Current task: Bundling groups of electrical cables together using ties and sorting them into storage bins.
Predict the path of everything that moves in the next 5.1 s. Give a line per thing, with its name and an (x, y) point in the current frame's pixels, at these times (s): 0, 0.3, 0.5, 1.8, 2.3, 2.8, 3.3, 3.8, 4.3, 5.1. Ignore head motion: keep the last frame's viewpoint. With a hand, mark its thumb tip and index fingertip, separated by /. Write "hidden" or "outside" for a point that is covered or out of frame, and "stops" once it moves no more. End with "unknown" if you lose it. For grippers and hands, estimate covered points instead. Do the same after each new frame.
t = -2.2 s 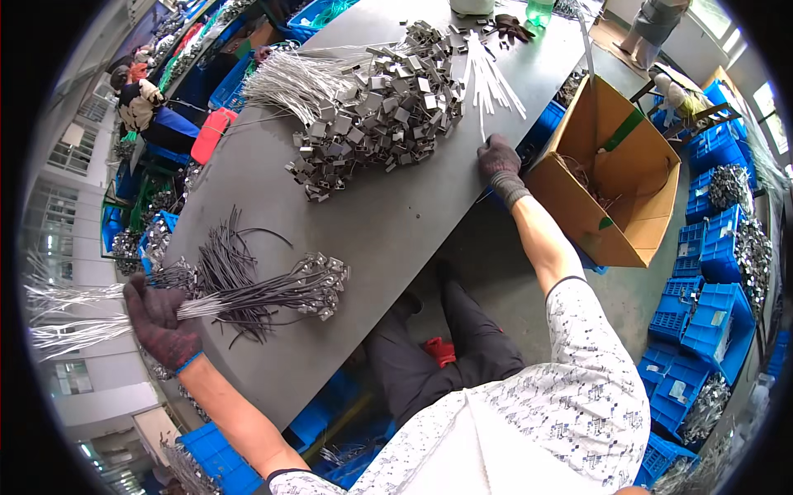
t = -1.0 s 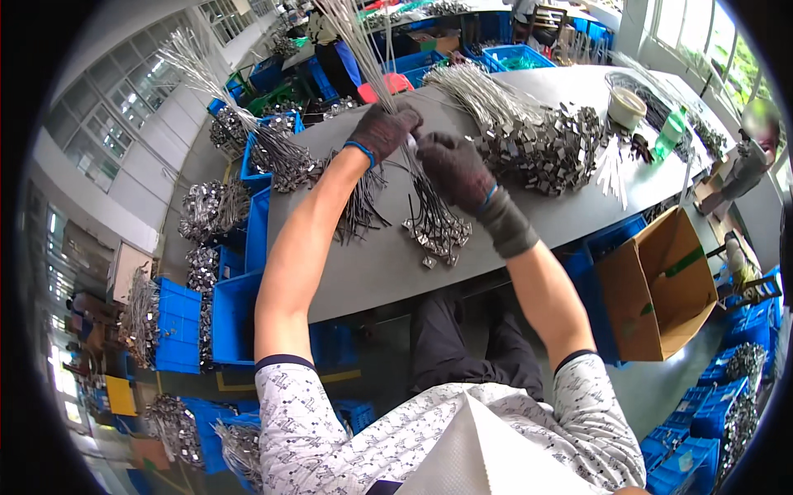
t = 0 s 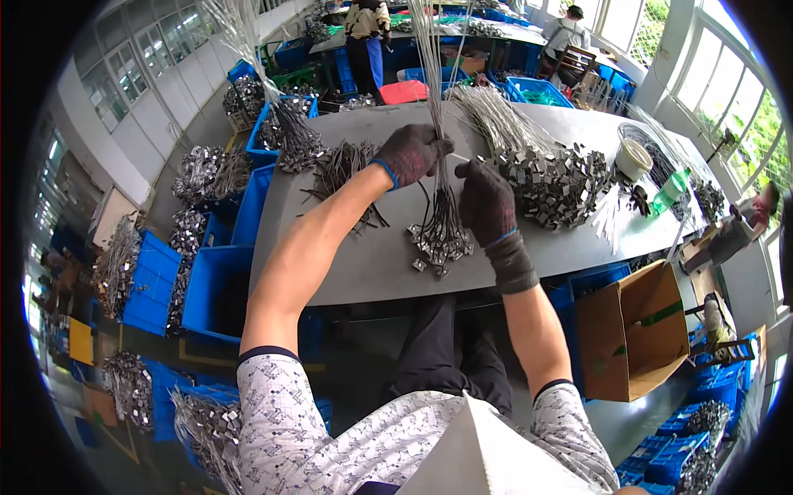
white tie strip: (455, 155) (454, 156) (442, 154) (435, 153) (441, 148) (441, 147) (446, 157) (442, 157) (439, 161) (435, 151)
left hand: (451, 146)/(443, 152) (434, 148)/(422, 155) (428, 136)/(430, 145) (441, 121)/(441, 126) (446, 137)/(449, 127) (409, 135)/(421, 148) (451, 133)/(456, 139) (441, 129)/(446, 129) (441, 146)/(436, 142) (432, 148)/(424, 151)
right hand: (472, 173)/(458, 179) (476, 183)/(465, 188) (468, 186)/(458, 195) (445, 132)/(443, 148) (453, 153)/(444, 139) (468, 153)/(463, 157) (463, 121)/(459, 118) (456, 139)/(455, 134) (455, 151)/(438, 151) (445, 172)/(448, 169)

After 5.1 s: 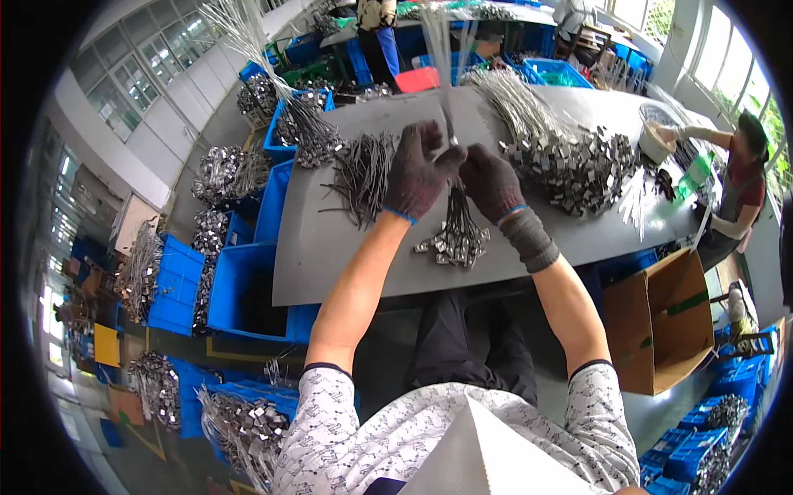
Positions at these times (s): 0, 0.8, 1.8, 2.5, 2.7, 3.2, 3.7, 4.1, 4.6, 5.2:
bundle of sleeved cables: (454, 146) (298, 198) (301, 234) (254, 123) (272, 111) (285, 109) stops
white tie strip: (454, 142) (302, 199) hidden hidden hidden hidden hidden hidden hidden hidden
black cable sleeve: (438, 170) (438, 170) (438, 170) (438, 170) (438, 170) (438, 170) (446, 165) (434, 206) (430, 195) (433, 195)
left hand: (450, 139)/(442, 143) (190, 133)/(219, 94) (186, 53)/(199, 67) (239, 81)/(248, 85) (260, 78)/(265, 88) (368, 163)/(366, 166) (452, 199)/(447, 201) (446, 242)/(440, 242) (447, 237)/(443, 235) (450, 237)/(448, 236)
right hand: (466, 163)/(468, 160) (572, 369)/(568, 367) (567, 338)/(565, 336) (484, 228)/(485, 222) (484, 228)/(486, 223) (486, 237)/(489, 228) (544, 186)/(553, 184) (561, 177)/(558, 180) (557, 189)/(563, 182) (558, 272)/(557, 270)

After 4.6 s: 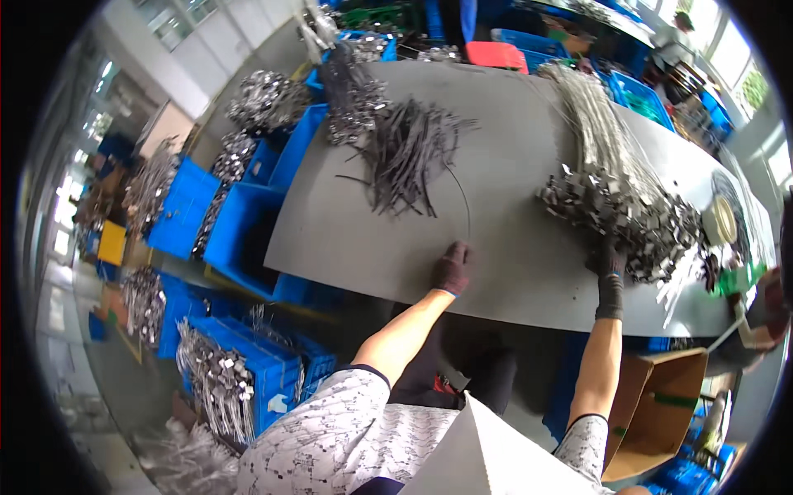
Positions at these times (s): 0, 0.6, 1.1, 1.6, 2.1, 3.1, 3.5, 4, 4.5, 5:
white cable with metal end: hidden (601, 272) (578, 319) (535, 351) (515, 338) (523, 166) (520, 172) stops
black cable sleeve: (465, 198) (468, 197) (537, 258) (556, 176) (532, 253) (519, 218) (517, 225) stops
white cable with metal end: hidden hidden hidden hidden hidden hidden hidden (612, 261) (563, 327) (520, 320)
left hand: (468, 250)/(465, 246) (472, 251)/(470, 248) (540, 311)/(540, 311) (570, 242)/(571, 252) (532, 279)/(527, 281) (507, 259)/(501, 266) (436, 209)/(423, 210) (435, 214)/(428, 217) (434, 219)/(430, 219) (444, 208)/(437, 210)
right hand: (606, 236)/(615, 230) (570, 330)/(570, 327) (492, 470)/(494, 467) (480, 482)/(481, 477) (485, 482)/(486, 477) (551, 250)/(564, 242) (609, 219)/(620, 223) (592, 305)/(589, 306) (497, 475)/(494, 479) outside

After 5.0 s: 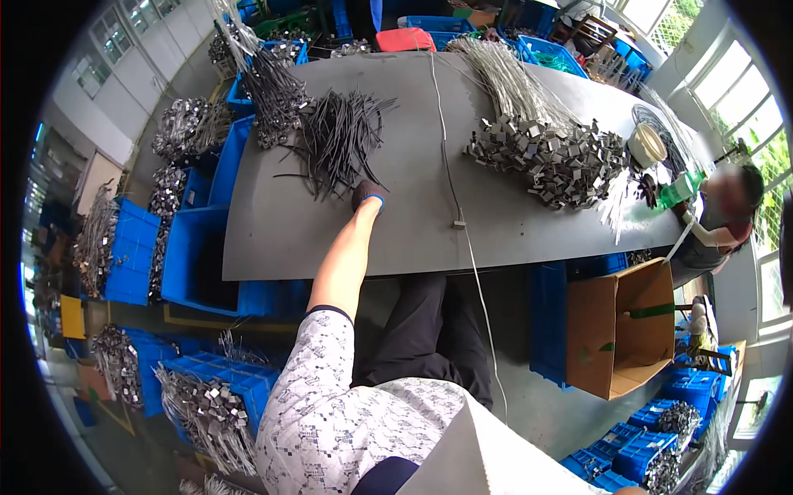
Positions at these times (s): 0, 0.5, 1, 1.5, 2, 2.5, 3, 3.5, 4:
white cable with metal end: (477, 275) (515, 257) (490, 266) (480, 284) (485, 289) (490, 134) (474, 139) (453, 142) (413, 132)
black cable sleeve: hidden hidden (475, 174) (436, 129) (479, 190) (493, 198) (477, 190) (484, 198) (426, 171)
left hand: (379, 186)/(373, 190) (387, 189)/(386, 192) (490, 210)/(489, 209) (464, 161)/(464, 163) (481, 213)/(479, 218) (497, 261)/(493, 265) (479, 222)/(484, 225) (499, 248)/(500, 253) (441, 211)/(433, 214)
right hand: (510, 450)/(511, 448) (519, 418)/(520, 413) (512, 402)/(511, 398) (505, 424)/(505, 419) (505, 425)/(505, 420) (501, 288)/(505, 279) (485, 261)/(485, 252) (486, 272)/(488, 251) (529, 174)/(539, 172)

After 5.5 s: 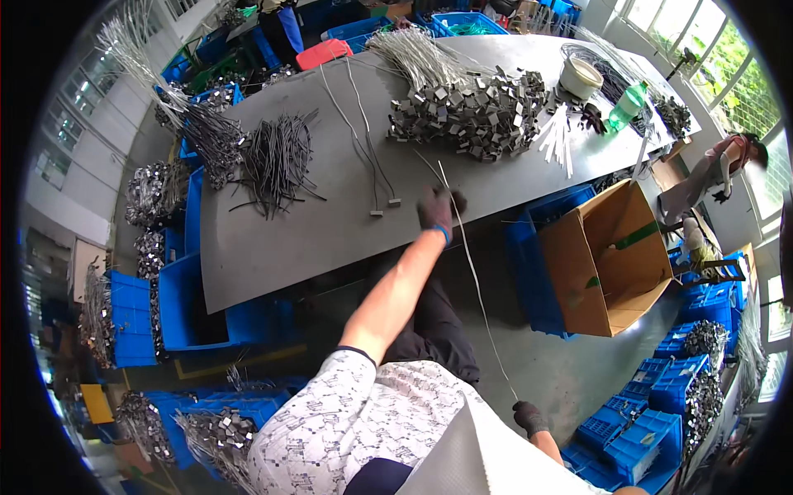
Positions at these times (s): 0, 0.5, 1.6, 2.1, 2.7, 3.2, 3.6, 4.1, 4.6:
white cable with metal end: (476, 278) (450, 249) (382, 129) stops
black cable sleeve: (426, 165) (408, 154) (380, 174) stops
white cable with metal end: hidden hidden hidden (467, 151) (476, 226) (432, 244) (416, 213) (404, 112) (362, 127)
black cable sleeve: hidden hidden hidden hidden (433, 191) (344, 129) (367, 125) (411, 153) (382, 165)
left hand: (447, 188)/(449, 191) (419, 174)/(420, 176) (335, 193)/(330, 201) (330, 212)/(328, 214) (473, 221)/(472, 221) (390, 152)/(397, 158) (391, 162)/(393, 166) (425, 197)/(426, 200) (394, 199)/(394, 205)
right hand: (518, 412)/(514, 406) (520, 397)/(518, 394) (450, 112)/(456, 94) (478, 185)/(470, 190) (495, 358)/(495, 358) (524, 400)/(525, 402) (537, 375)/(538, 378) (466, 281)/(463, 276) (416, 188)/(424, 185)

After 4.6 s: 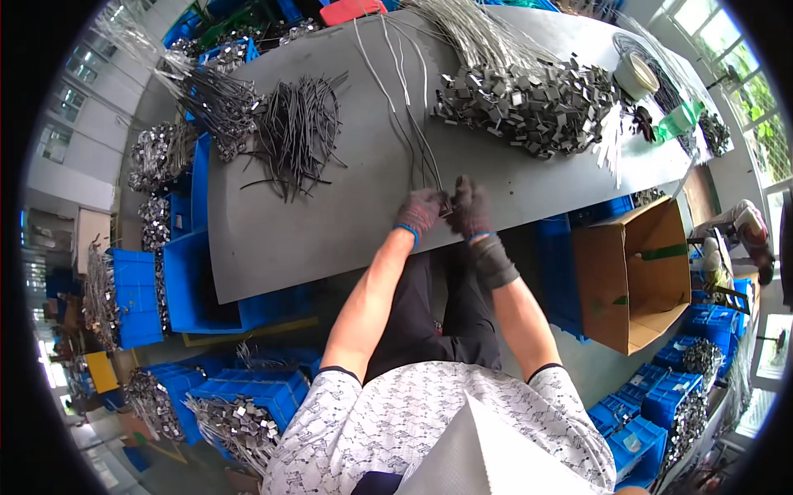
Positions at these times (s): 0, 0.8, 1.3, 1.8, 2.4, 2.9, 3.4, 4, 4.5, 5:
white cable with metal end: hidden (521, 208) (519, 266) (503, 260) (434, 71) (409, 103) stops
black cable sleeve: hidden hidden (484, 178) (405, 81) (469, 149) (423, 156) stops
white cable with metal end: hidden hidden hidden hidden hidden hidden (518, 180) (505, 273) (488, 257) (429, 113)
black cable sleeve: hidden hidden hidden hidden hidden hidden (343, 149) (488, 226) (392, 95) (463, 181)
left hand: (438, 193)/(436, 198) (348, 168)/(347, 170) (507, 233)/(505, 229) (475, 136)/(479, 142) (486, 238)/(481, 234) (336, 175)/(330, 185) (342, 192)/(345, 200) (500, 236)/(500, 236) (465, 148)/(467, 154) (492, 241)/(489, 239)
right hand: (465, 182)/(472, 178) (528, 333)/(527, 328) (518, 400)/(516, 397) (518, 406)/(516, 401) (499, 245)/(502, 230) (490, 142)/(500, 138) (516, 248)/(516, 247) (518, 400)/(516, 394) (527, 401)/(526, 402) (508, 261)/(505, 253)

